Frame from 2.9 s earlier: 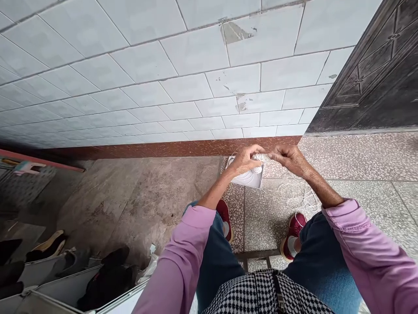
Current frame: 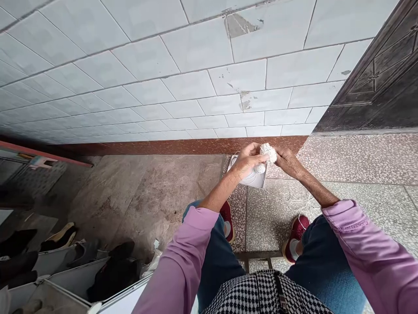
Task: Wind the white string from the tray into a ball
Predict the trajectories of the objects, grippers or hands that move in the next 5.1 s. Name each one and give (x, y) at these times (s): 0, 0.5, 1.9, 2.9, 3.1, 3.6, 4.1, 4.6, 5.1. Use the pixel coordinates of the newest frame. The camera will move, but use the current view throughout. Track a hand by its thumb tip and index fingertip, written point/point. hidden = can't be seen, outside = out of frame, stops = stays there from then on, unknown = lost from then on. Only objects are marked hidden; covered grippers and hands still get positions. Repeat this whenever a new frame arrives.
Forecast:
ball of white string: (268, 154) (265, 159) (271, 162) (263, 156) (264, 155) (256, 149) (266, 171) (265, 165) (267, 168)
left hand: (270, 157)/(262, 150) (268, 166)/(263, 154) (270, 167)/(270, 156) (262, 158)/(267, 151) (265, 158)/(264, 150) (260, 155)/(262, 145) (266, 177)/(276, 170) (267, 174)/(273, 166) (267, 169)/(274, 161)
right hand: (265, 153)/(272, 162) (270, 154)/(278, 163) (273, 147)/(273, 149) (278, 148)/(273, 145) (268, 154)/(268, 150) (267, 158)/(272, 168) (285, 142)/(288, 150) (308, 141)/(312, 156) (300, 141)/(293, 142)

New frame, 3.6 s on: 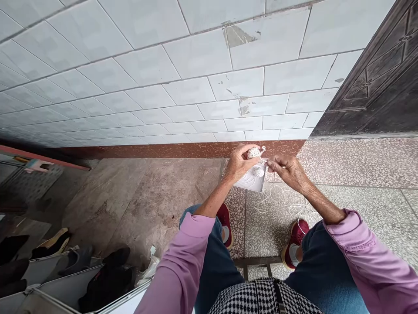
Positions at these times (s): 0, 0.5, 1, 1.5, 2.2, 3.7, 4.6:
ball of white string: (254, 154) (264, 175) (263, 169) (265, 172) (268, 168) (273, 170) (208, 134)
left hand: (259, 159)/(260, 149) (264, 181)/(274, 174) (265, 178)/(271, 170) (265, 173)/(272, 165) (266, 171)/(265, 161) (270, 180)/(270, 165) (208, 131)/(206, 131)
right hand: (265, 162)/(270, 172) (282, 146)/(286, 155) (304, 146)/(309, 160) (297, 146)/(291, 146) (272, 162)/(278, 169) (271, 161)/(278, 168) (356, 168)/(374, 178)

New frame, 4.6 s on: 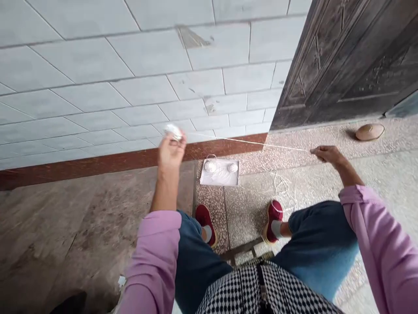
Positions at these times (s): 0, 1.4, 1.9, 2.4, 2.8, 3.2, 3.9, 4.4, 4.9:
ball of white string: (173, 133) (186, 143) (228, 139) (242, 153) (228, 140) (237, 153) (241, 151) (234, 144) (228, 148)
left hand: (173, 129)/(171, 129) (188, 142)/(183, 141) (230, 143)/(228, 139) (239, 157)/(240, 154) (231, 145)/(226, 140) (237, 158)/(235, 152) (241, 155)/(241, 152) (235, 147)/(233, 144) (231, 153)/(224, 146)

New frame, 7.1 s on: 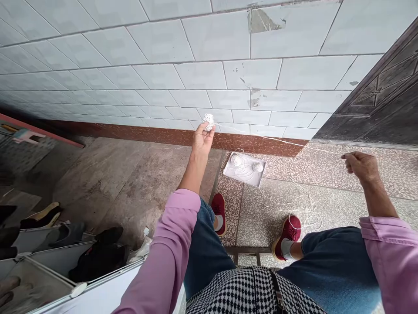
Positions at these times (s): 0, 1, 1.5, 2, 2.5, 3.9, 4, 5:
ball of white string: (208, 121) (265, 141) (262, 141) (273, 155) (263, 151) (261, 143) (261, 146) (267, 155)
left hand: (210, 117)/(211, 117) (266, 143)/(263, 136) (262, 143)/(259, 136) (272, 160)/(271, 149) (268, 157)/(265, 147) (265, 145)/(258, 140) (268, 153)/(258, 143) (271, 162)/(264, 151)
right hand: (342, 154)/(342, 161) (272, 146)/(270, 154) (267, 152)/(274, 163) (278, 144)/(283, 157) (268, 156)/(272, 165) (263, 160)/(269, 169) (265, 161)/(271, 171) (276, 152)/(280, 162)

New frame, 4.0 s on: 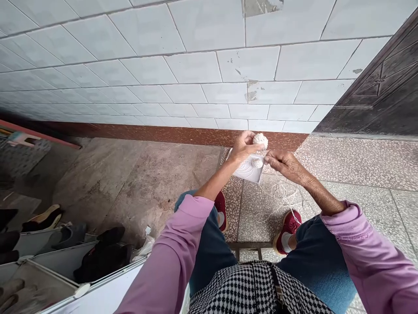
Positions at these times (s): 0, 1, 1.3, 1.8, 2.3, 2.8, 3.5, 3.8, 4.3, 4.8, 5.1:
ball of white string: (260, 141) (266, 150) (266, 145) (210, 115) (214, 122) (259, 131) (273, 147) (268, 138) (269, 140) stops
left hand: (267, 148)/(256, 138) (270, 158)/(263, 147) (262, 147)/(269, 136) (206, 116)/(204, 112) (211, 123)/(209, 120) (258, 129)/(255, 131) (272, 152)/(267, 141) (271, 142)/(260, 135) (275, 141)/(268, 143) (269, 132)/(268, 142) (273, 136)/(269, 142)
right hand: (264, 157)/(270, 166) (276, 147)/(279, 157) (278, 142)/(279, 156) (320, 144)/(321, 150) unknown

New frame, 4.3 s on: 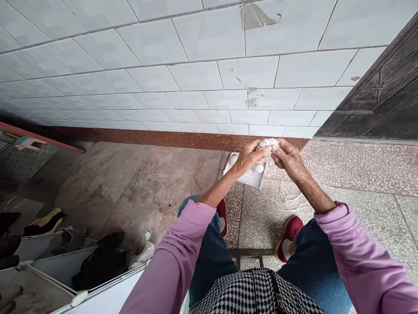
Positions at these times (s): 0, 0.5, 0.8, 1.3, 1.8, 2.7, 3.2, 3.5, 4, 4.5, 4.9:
ball of white string: (269, 146) (270, 148) (271, 146) (259, 143) (270, 156) (259, 150) (264, 152) (262, 160) (267, 153) (266, 156) (262, 152)
left hand: (274, 147)/(268, 148) (269, 137)/(268, 148) (273, 142)/(269, 147) (263, 147)/(256, 145) (269, 160)/(265, 154) (259, 158)/(255, 148) (263, 159)/(260, 151) (261, 164)/(260, 155) (266, 158)/(264, 152) (264, 163)/(270, 150) (267, 155)/(262, 150)
right hand: (270, 145)/(269, 147) (270, 145)/(271, 148) (271, 144)/(273, 148) (260, 165)/(266, 173) (270, 153)/(276, 162) (260, 166)/(265, 173) (265, 159)/(271, 168) (265, 163)/(268, 171) (267, 157)/(273, 166) (271, 159)/(273, 164) (268, 162)/(269, 168)

